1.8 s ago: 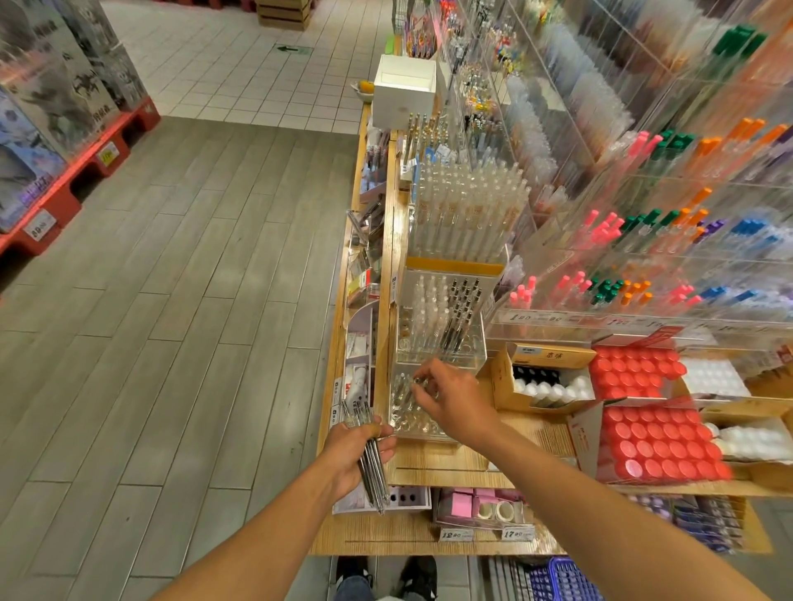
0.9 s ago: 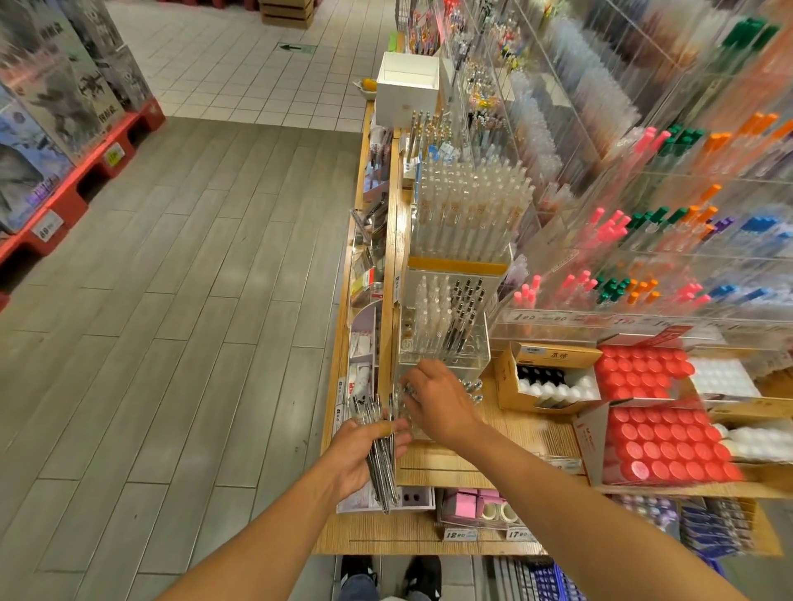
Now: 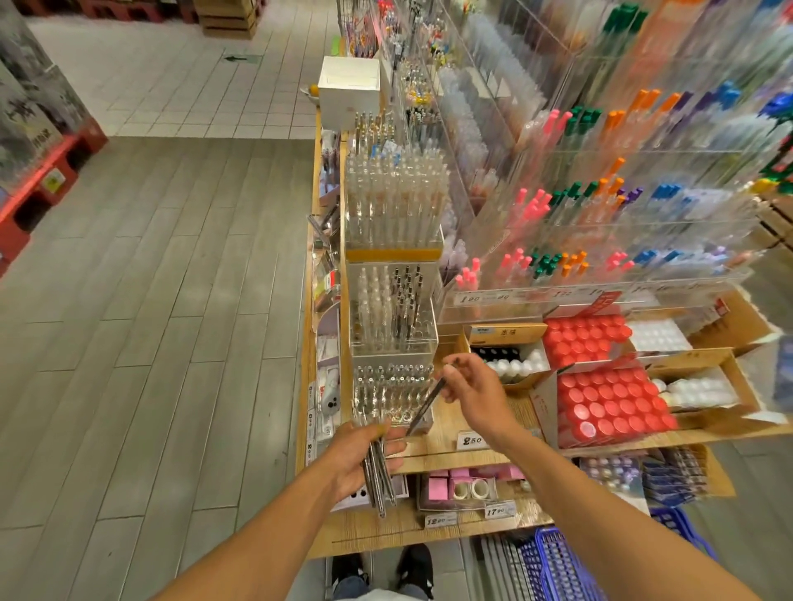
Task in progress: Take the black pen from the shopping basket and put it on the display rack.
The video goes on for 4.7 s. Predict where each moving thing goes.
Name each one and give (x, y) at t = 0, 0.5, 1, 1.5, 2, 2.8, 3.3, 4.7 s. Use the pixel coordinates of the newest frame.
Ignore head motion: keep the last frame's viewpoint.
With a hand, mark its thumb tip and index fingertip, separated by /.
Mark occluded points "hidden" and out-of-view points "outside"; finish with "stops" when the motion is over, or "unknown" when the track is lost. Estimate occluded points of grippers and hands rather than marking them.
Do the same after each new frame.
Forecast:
bunch of black pens: (375, 468) (372, 464) (378, 462) (385, 460) (372, 466) (372, 459) (374, 462) (384, 447)
black pen: hidden hidden hidden (407, 429) (418, 396) (411, 393) hidden hidden
left hand: (390, 427)/(392, 427) (381, 431)/(384, 429) (394, 422)/(390, 422) (401, 414)/(399, 418) (385, 429)/(390, 431) (393, 419)/(394, 418) (385, 410)/(382, 418) (395, 406)/(406, 408)
right hand: (445, 369)/(442, 369) (437, 387)/(438, 385) (426, 394)/(443, 389) (414, 394)/(414, 396) (424, 383)/(426, 374) (408, 388)/(407, 380) (417, 370)/(417, 367) (393, 395)/(387, 386)

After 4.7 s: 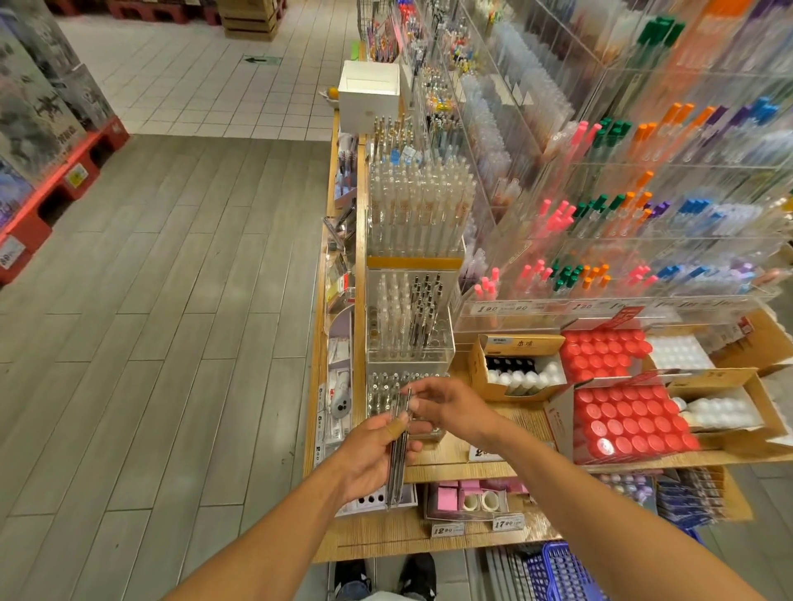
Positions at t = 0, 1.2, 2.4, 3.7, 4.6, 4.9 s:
bunch of black pens: (398, 456) (369, 401) hidden hidden hidden hidden
left hand: (410, 415)/(421, 417) (377, 400)/(381, 390) (402, 410)/(405, 401) (546, 524)/(563, 540) outside (623, 583)/(629, 596)
right hand: (409, 404)/(402, 395) (410, 404)/(418, 398) (447, 402)/(439, 394) outside/(687, 600) outside outside

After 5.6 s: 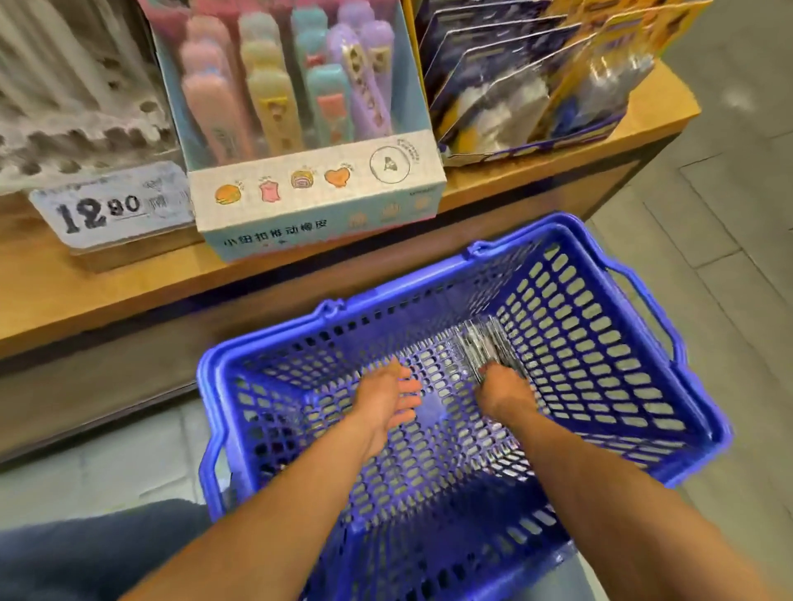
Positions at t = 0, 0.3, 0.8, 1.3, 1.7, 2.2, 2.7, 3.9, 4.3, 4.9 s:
bunch of black pens: (487, 351) (487, 351) (487, 351) (487, 351) (487, 351) (398, 425) (408, 424) (403, 415) (407, 416) (400, 414)
left hand: (394, 366)/(410, 376) (392, 364)/(409, 372) (393, 374)/(403, 375) (391, 384)/(399, 388) (407, 373)/(407, 381) (396, 391)/(401, 391) (411, 373)/(404, 387) (404, 381)/(399, 390) (425, 371)/(404, 387) (414, 386)/(404, 396)
right hand: (485, 387)/(487, 378) (479, 396)/(479, 389) (422, 413)/(431, 417) (493, 396)/(495, 364) (426, 403)/(435, 406) (475, 381)/(483, 371) (441, 417)/(446, 423) (431, 401)/(428, 391) (410, 406)/(413, 402) (483, 375)/(487, 368)

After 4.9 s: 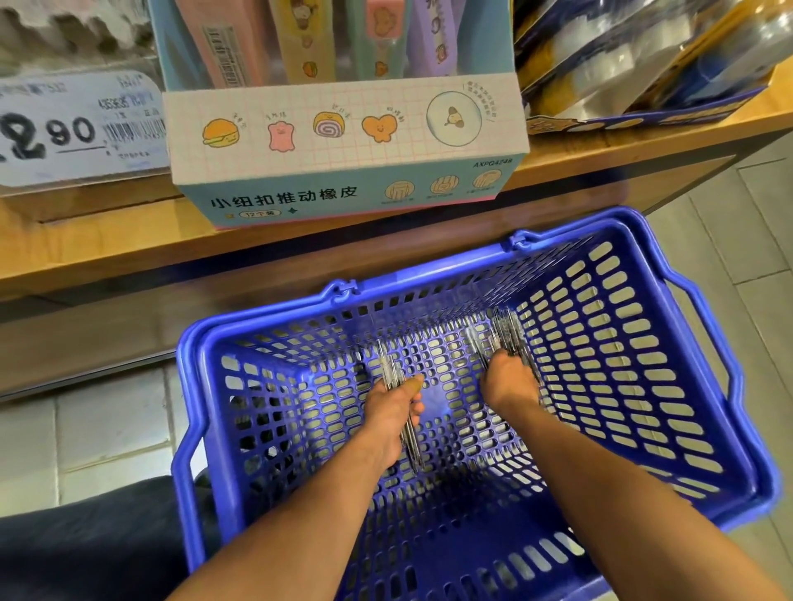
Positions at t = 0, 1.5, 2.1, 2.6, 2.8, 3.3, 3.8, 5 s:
bunch of black pens: (400, 404) (403, 412) (402, 413) (401, 410) (404, 407) (400, 414) (400, 415) (407, 422)
left hand: (421, 380)/(407, 387) (424, 360)/(396, 376) (416, 382)/(410, 385) (423, 362)/(399, 381) (429, 365)/(398, 378) (419, 386)/(407, 387) (418, 385)/(404, 387) (430, 404)/(415, 397)
right hand: (495, 375)/(499, 368) (422, 416)/(430, 411) (512, 376)/(519, 368) (436, 412)/(440, 407) (416, 426)/(422, 415) (526, 384)/(531, 361) (503, 388)/(515, 371) (474, 358)/(483, 351)

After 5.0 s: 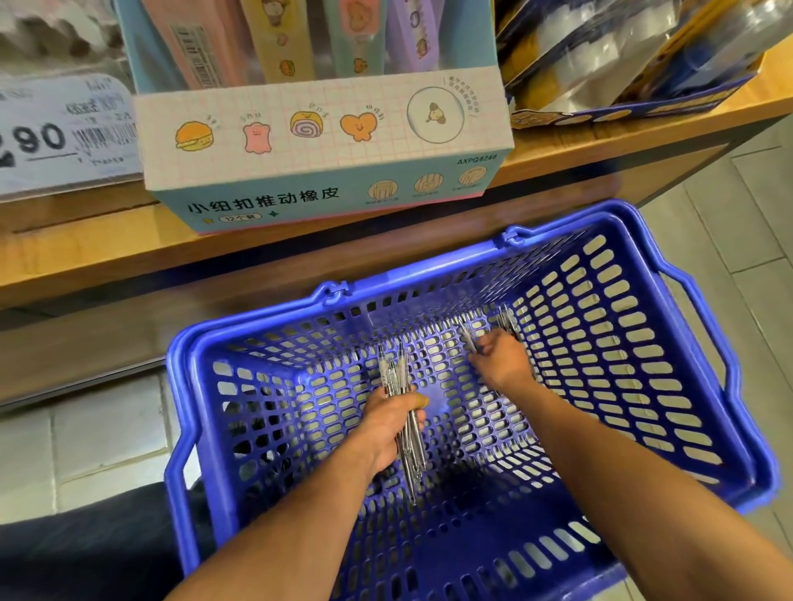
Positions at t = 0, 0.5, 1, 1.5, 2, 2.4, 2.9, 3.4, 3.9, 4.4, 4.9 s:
bunch of black pens: (404, 421) (400, 416) (393, 412) (394, 413) (397, 408) (397, 410) (392, 415) (363, 447) hidden hidden hidden
black pen: hidden hidden hidden hidden hidden (502, 323) (504, 337) (515, 461) hidden hidden hidden
left hand: (427, 403)/(412, 396) (430, 384)/(394, 384) (416, 394)/(401, 393) (413, 400)/(408, 399) (434, 385)/(396, 389) (423, 392)/(391, 392) (419, 398)/(388, 394) (408, 443)/(385, 431) unknown
right hand: (471, 355)/(480, 348) (435, 399)/(433, 393) (441, 369)/(443, 370) (473, 371)/(485, 362) (410, 414)/(414, 405) (518, 341)/(514, 333) (507, 369)/(511, 352) (515, 393)/(518, 416) unknown

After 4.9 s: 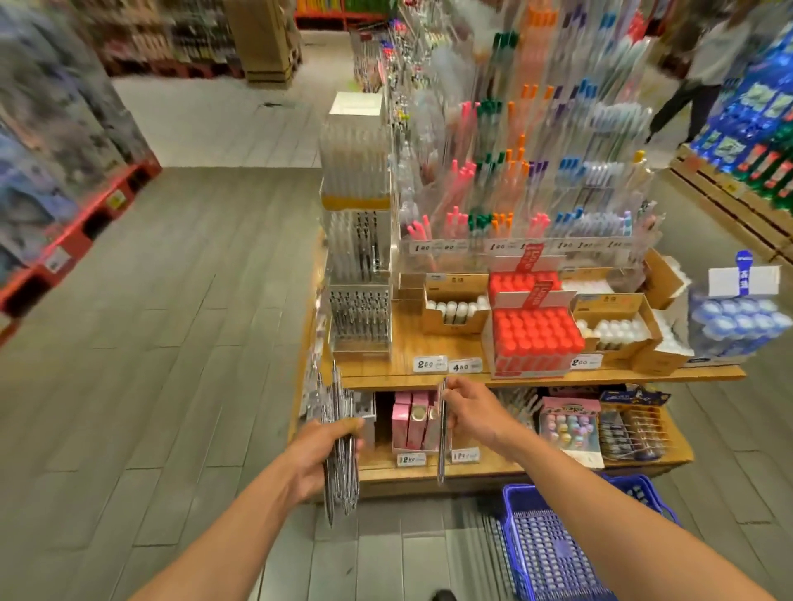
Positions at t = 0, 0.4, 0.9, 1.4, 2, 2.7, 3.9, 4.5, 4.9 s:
bunch of black pens: (337, 444) (326, 371) (314, 336) (300, 338) (300, 337) (306, 332) (305, 346) (304, 337) (295, 346)
black pen: (442, 430) (397, 354) (355, 307) (340, 306) (342, 313) hidden hidden hidden hidden
black pen: hidden hidden hidden hidden hidden (322, 320) (335, 311) hidden hidden
black pen: hidden hidden hidden hidden hidden hidden hidden (318, 330) (328, 288)
left hand: (366, 428)/(364, 431) (348, 357)/(351, 363) (332, 319)/(336, 326) (317, 322)/(325, 331) (319, 320)/(320, 331) (324, 317)/(325, 322) (322, 339)/(318, 343) (322, 330)/(328, 331) (314, 332)/(313, 339)
right hand: (444, 392)/(437, 396) (401, 324)/(397, 326) (363, 279)/(361, 286) (348, 296)/(346, 295) (347, 316)/(345, 311) (332, 292)/(332, 296) (342, 309)/(338, 309) (316, 306)/(320, 313) (336, 270)/(336, 268)

